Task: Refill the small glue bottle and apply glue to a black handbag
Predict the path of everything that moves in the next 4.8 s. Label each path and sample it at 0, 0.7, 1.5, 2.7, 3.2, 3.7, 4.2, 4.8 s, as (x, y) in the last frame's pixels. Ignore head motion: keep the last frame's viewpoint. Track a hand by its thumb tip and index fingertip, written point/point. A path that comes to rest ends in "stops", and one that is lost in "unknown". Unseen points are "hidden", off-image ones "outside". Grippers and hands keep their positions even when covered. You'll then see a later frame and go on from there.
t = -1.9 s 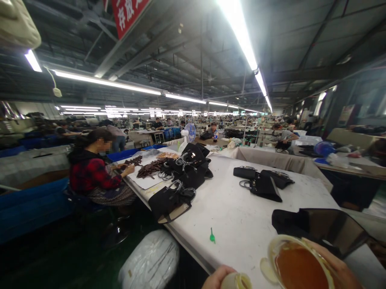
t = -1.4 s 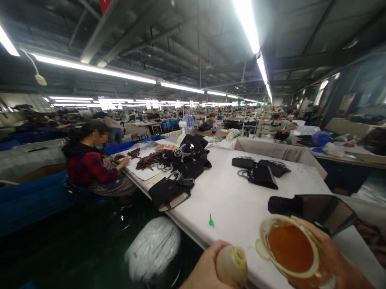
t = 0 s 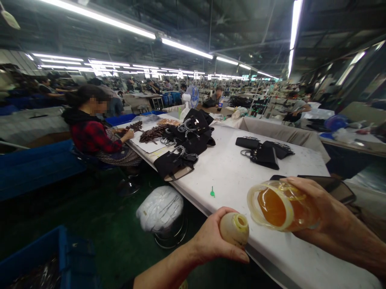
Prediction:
small glue squeeze bottle: (234, 230) (234, 226) (227, 229) (229, 225) (229, 225) (227, 225) stops
large clear jar of amber glue: (285, 206) (283, 204) (275, 205) (275, 200) (273, 200) (270, 199) stops
left hand: (250, 274)/(238, 219) (248, 271)/(238, 217) (240, 273)/(232, 221) (242, 265)/(233, 217) (241, 262)/(233, 216) (239, 266)/(232, 217) (237, 258)/(230, 215) (239, 256)/(232, 214)
right hand: (290, 215)/(289, 182) (290, 211)/(289, 179) (283, 211)/(279, 182) (286, 203)/(280, 177) (283, 203)/(279, 177) (280, 201)/(276, 174) (278, 201)/(272, 174) (279, 201)/(272, 174)

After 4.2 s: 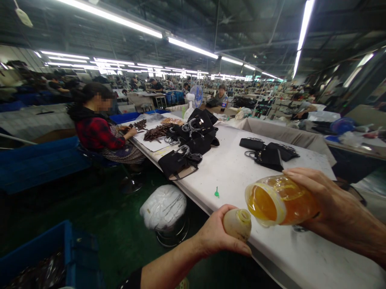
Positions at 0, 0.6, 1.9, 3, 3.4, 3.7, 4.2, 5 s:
large clear jar of amber glue: (283, 201) (283, 199) (280, 197) (282, 194) stops
left hand: (253, 260)/(241, 216) (254, 258)/(242, 215) (250, 256)/(240, 214) (251, 251)/(242, 212) stops
right hand: (293, 203)/(289, 176) (294, 203)/(288, 176) (289, 201)/(286, 174) (289, 198)/(288, 170) stops

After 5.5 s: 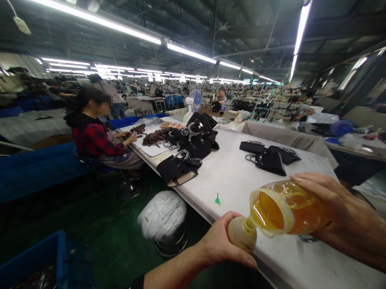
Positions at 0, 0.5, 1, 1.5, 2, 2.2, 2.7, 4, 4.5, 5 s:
right hand: (297, 211)/(296, 181) (299, 211)/(299, 180) (297, 212)/(296, 182) (298, 213)/(297, 182) (300, 212)/(300, 180) (298, 213)/(300, 181) (299, 215)/(304, 181) (299, 217)/(304, 183) stops

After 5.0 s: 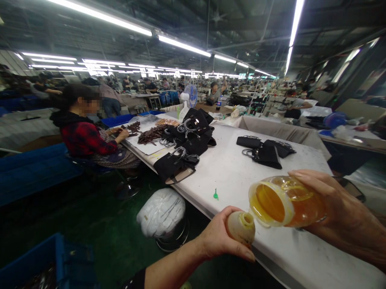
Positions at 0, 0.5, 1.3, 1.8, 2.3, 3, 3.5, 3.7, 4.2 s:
small glue squeeze bottle: (241, 228) (243, 228) (243, 227) (242, 227) (242, 225) (241, 225) (239, 225) (238, 224) (235, 221)
large clear jar of amber glue: (287, 201) (290, 201) (290, 202) (291, 203) (289, 201) (286, 199) (284, 199) (283, 199) (279, 197)
left hand: (254, 269)/(244, 218) (256, 273)/(246, 219) (255, 275)/(246, 218) (255, 276)/(246, 219) (254, 271)/(245, 217) (252, 271)/(244, 217) (249, 268)/(243, 217) (248, 261)/(242, 215) (241, 262)/(239, 214)
right hand: (294, 207)/(297, 176) (296, 205)/(299, 175) (296, 206)/(299, 177) (299, 207)/(301, 178) (295, 205)/(299, 176) (294, 204)/(295, 176) (292, 204)/(295, 175) (290, 204)/(294, 174) (286, 202)/(289, 172)

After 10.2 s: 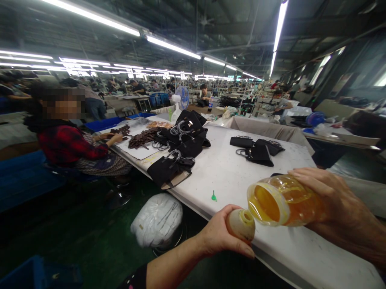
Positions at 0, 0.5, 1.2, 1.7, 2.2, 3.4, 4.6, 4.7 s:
large clear jar of amber glue: (285, 201) (285, 198) (282, 197) (280, 196) stops
left hand: (254, 269)/(245, 216) (254, 264)/(244, 214) (250, 263)/(243, 213) stops
right hand: (292, 204)/(296, 176) (290, 202)/(294, 175) (287, 200)/(291, 172) (287, 201)/(289, 171) (287, 199)/(290, 174) (283, 202)/(289, 175) stops

